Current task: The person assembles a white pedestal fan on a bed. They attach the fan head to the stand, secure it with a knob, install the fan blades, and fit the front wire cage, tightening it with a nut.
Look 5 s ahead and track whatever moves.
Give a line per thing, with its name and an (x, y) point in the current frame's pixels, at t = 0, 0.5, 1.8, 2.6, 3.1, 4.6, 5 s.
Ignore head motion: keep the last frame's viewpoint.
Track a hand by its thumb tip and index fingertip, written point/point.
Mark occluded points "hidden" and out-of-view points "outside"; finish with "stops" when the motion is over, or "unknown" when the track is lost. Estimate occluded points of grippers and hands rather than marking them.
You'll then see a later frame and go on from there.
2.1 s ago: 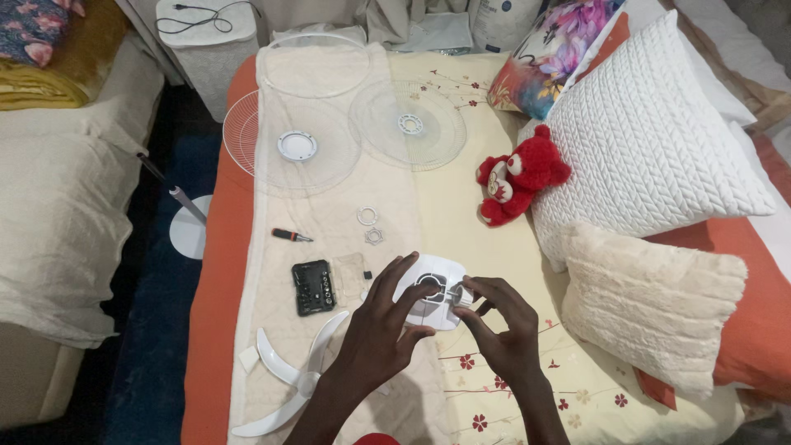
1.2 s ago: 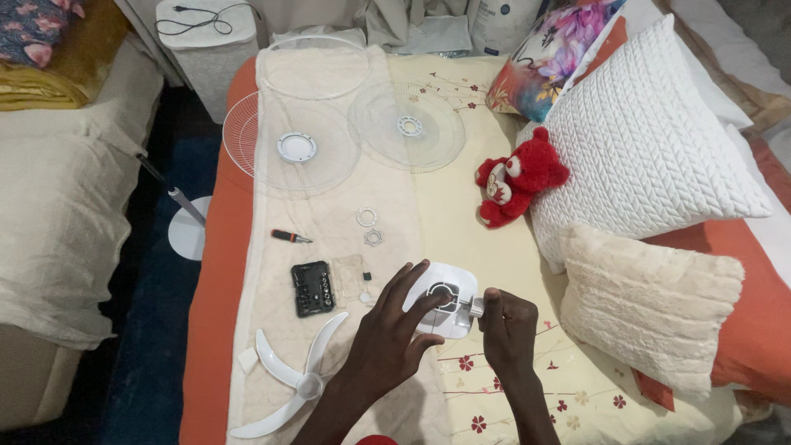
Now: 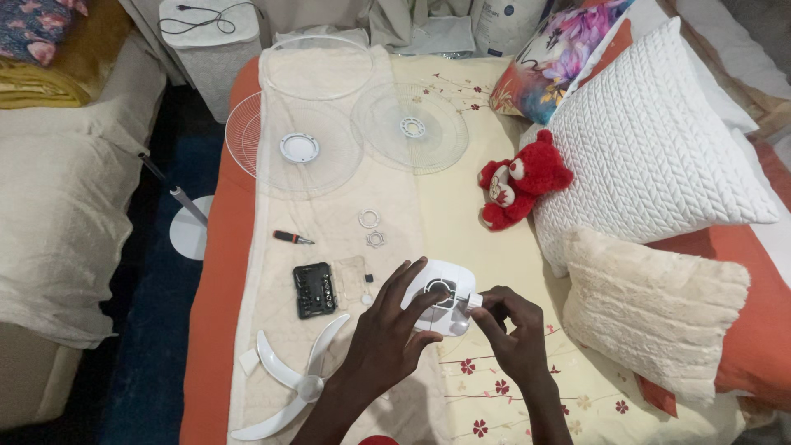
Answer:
small white locking knob: (475, 300) (476, 304) (469, 300) (478, 306) (479, 308) (484, 314) (484, 314)
left hand: (442, 340)/(444, 291) (443, 341)/(444, 291) (436, 338)/(436, 292) (444, 345)/(446, 299) (444, 349)/(451, 302) stops
right hand: (472, 310)/(477, 307) (488, 293)/(487, 301) (475, 300)/(481, 293) (497, 297)/(484, 322) (483, 320)/(487, 302) (481, 332)/(494, 309) (491, 311)/(488, 327)

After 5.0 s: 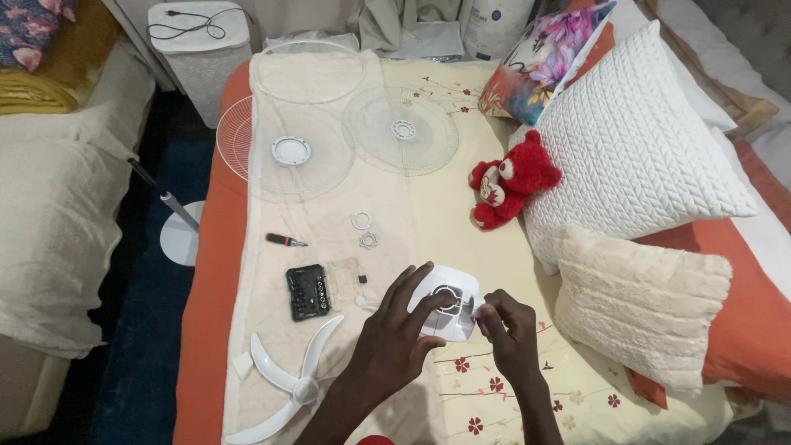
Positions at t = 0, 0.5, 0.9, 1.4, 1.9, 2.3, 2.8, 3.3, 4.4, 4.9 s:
white fan head with motor housing: (444, 302) (441, 300) (441, 301) (441, 300) (439, 302) (442, 303) (442, 301) (443, 302) (434, 312) (438, 318)
small white locking knob: (478, 308) (475, 305) (478, 306) (476, 304) (474, 306) (477, 305) (476, 306) (476, 308) (465, 320) (471, 325)
left hand: (443, 344)/(449, 297) (440, 341)/(446, 293) (439, 343)/(444, 294) (439, 342)/(443, 294) (438, 343)/(443, 294) (440, 345)/(445, 296) (441, 342)/(441, 293) (443, 344)/(426, 279) (435, 356)/(420, 294) (439, 365)/(427, 300)
right hand: (485, 305)/(482, 321) (472, 318)/(483, 296) (502, 300)/(487, 319) (475, 310)/(477, 302) (469, 319)/(479, 296) (488, 305)/(478, 296) (483, 313)/(480, 297) (473, 324)/(483, 293) (431, 351)/(456, 294) (435, 354)/(459, 299)

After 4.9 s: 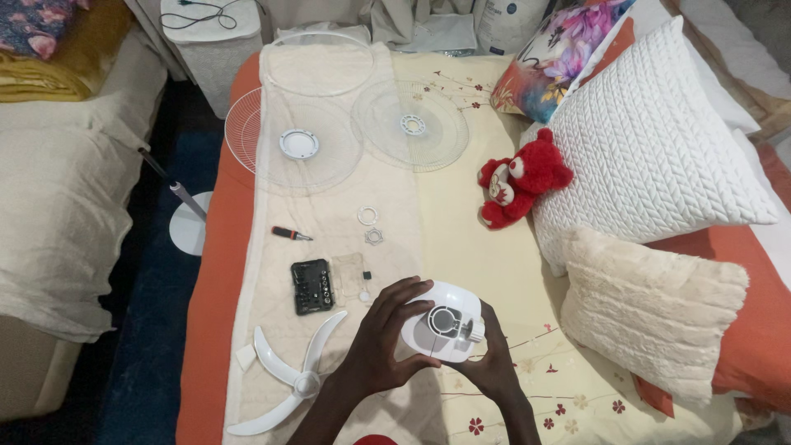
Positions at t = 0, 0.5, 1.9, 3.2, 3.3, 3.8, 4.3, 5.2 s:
white fan head with motor housing: (442, 321) (453, 335) (466, 341) (355, 379) (312, 392) outside outside (72, 225)
small white locking knob: (476, 330) (490, 348) (504, 353) (374, 367) (320, 377) outside outside outside
left hand: (442, 371)/(431, 304) (451, 387)/(443, 319) (464, 392)/(458, 327) outside/(304, 334) outside/(260, 347) outside outside outside
right hand: (438, 357)/(464, 302) (448, 364)/(470, 310) (504, 365)/(507, 347) (381, 420)/(394, 323) (352, 443)/(363, 333) outside/(82, 411) outside (140, 234)/(137, 226)

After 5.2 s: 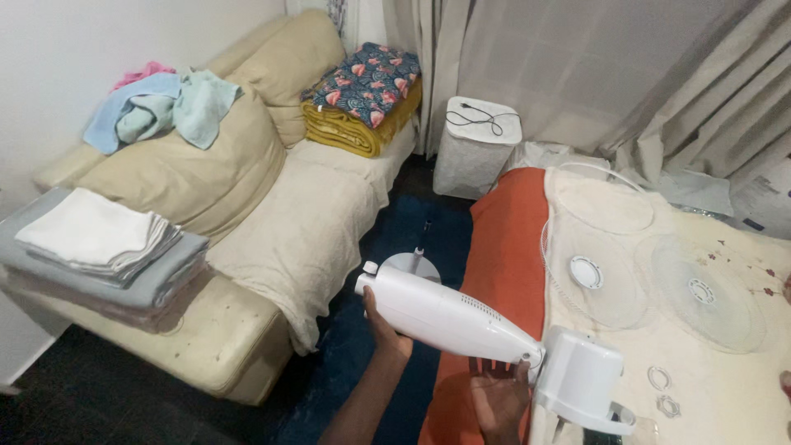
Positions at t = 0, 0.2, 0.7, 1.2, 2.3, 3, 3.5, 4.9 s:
white fan head with motor housing: (476, 328) (479, 293) (497, 214) (521, 178) (488, 189) (466, 183) (465, 177) (443, 178)
small white locking knob: (370, 268) (376, 247) (410, 185) (433, 169) (421, 193) (416, 204) (416, 206) (406, 208)
left hand: (365, 291)/(379, 287) (369, 264)/(386, 262) (410, 201)/(433, 203) (439, 176)/(461, 184) (422, 201)/(449, 211) (426, 213)/(454, 212) (426, 214)/(457, 210) (420, 215)/(449, 210)
right hand: (530, 362)/(518, 348) (522, 314)/(516, 307) (526, 225)/(539, 216) (550, 180)/(558, 177) (497, 188)/(512, 180) (481, 174)/(488, 165) (477, 165)/(483, 157) (453, 149)/(457, 148)

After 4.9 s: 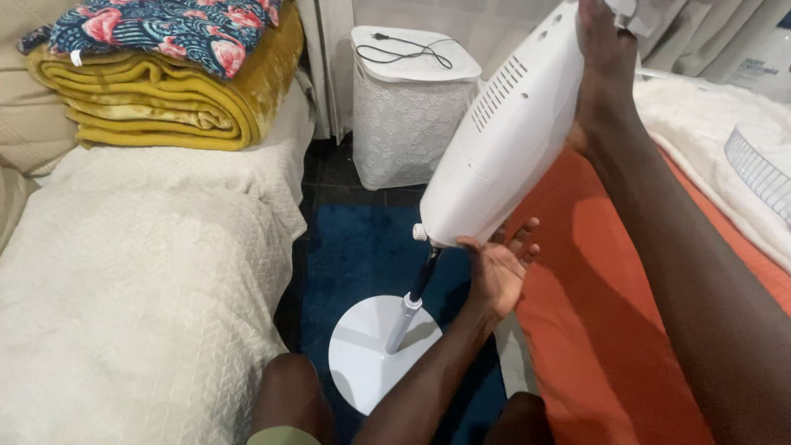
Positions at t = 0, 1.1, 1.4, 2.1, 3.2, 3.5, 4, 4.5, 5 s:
white fan head with motor housing: (513, 124) (515, 125) (512, 129) (505, 136) outside hidden hidden hidden hidden
small white locking knob: (419, 231) (428, 262) (430, 265) (422, 267) (516, 233) hidden hidden hidden hidden
fan stand with round white base: (398, 329) (398, 329) (398, 329) (398, 329) (404, 349) (454, 346) outside outside hidden
left hand: (459, 238)/(507, 206) (419, 272)/(427, 269) (419, 262)/(428, 269) (405, 263)/(408, 260) (482, 317)/(463, 316) (677, 339)/(626, 323) unknown
right hand: (594, 1)/(560, 19) (573, 42)/(512, 60) (562, 47)/(506, 65) (553, 59)/(500, 74) outside unknown

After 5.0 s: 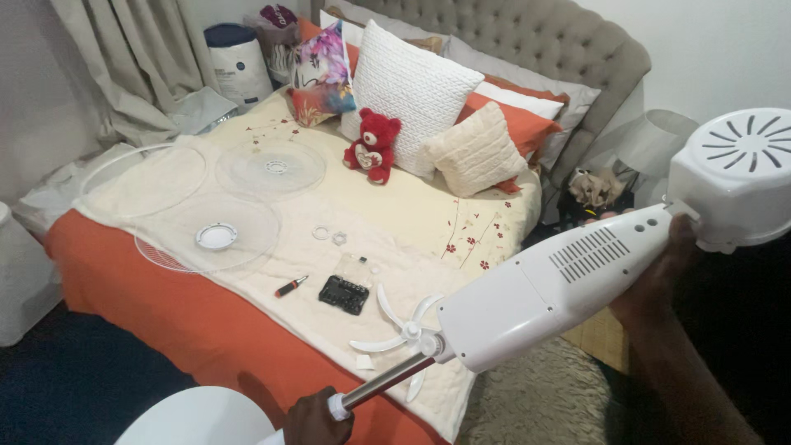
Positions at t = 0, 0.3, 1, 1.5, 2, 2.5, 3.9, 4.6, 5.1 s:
white fan head with motor housing: (593, 269) (597, 256) (577, 210) (520, 207) (470, 236) (438, 239) (432, 226) stops
small white locking knob: (431, 345) (451, 318) (485, 284) (458, 288) (426, 304) (412, 297) (398, 284) stops
fan stand with round white base: (241, 430) (266, 395) (341, 404) outside outside (362, 420) (320, 410) (337, 378) (337, 383)
left hand: (347, 409)/(338, 399) (361, 374)/(354, 365) (411, 355)/(398, 346) (398, 371)/(386, 364) (393, 376)/(377, 377) (404, 362)/(383, 368) (376, 343)/(354, 342) (394, 298)/(385, 282) (400, 288)/(395, 281)
right hand: (689, 223)/(626, 218) (674, 219)/(645, 211) (626, 172)/(590, 171) (554, 166)/(521, 174) (484, 201)/(466, 213) (440, 213)/(433, 222) (417, 274)/(410, 263) (405, 284)/(402, 278) (420, 263)/(409, 247)

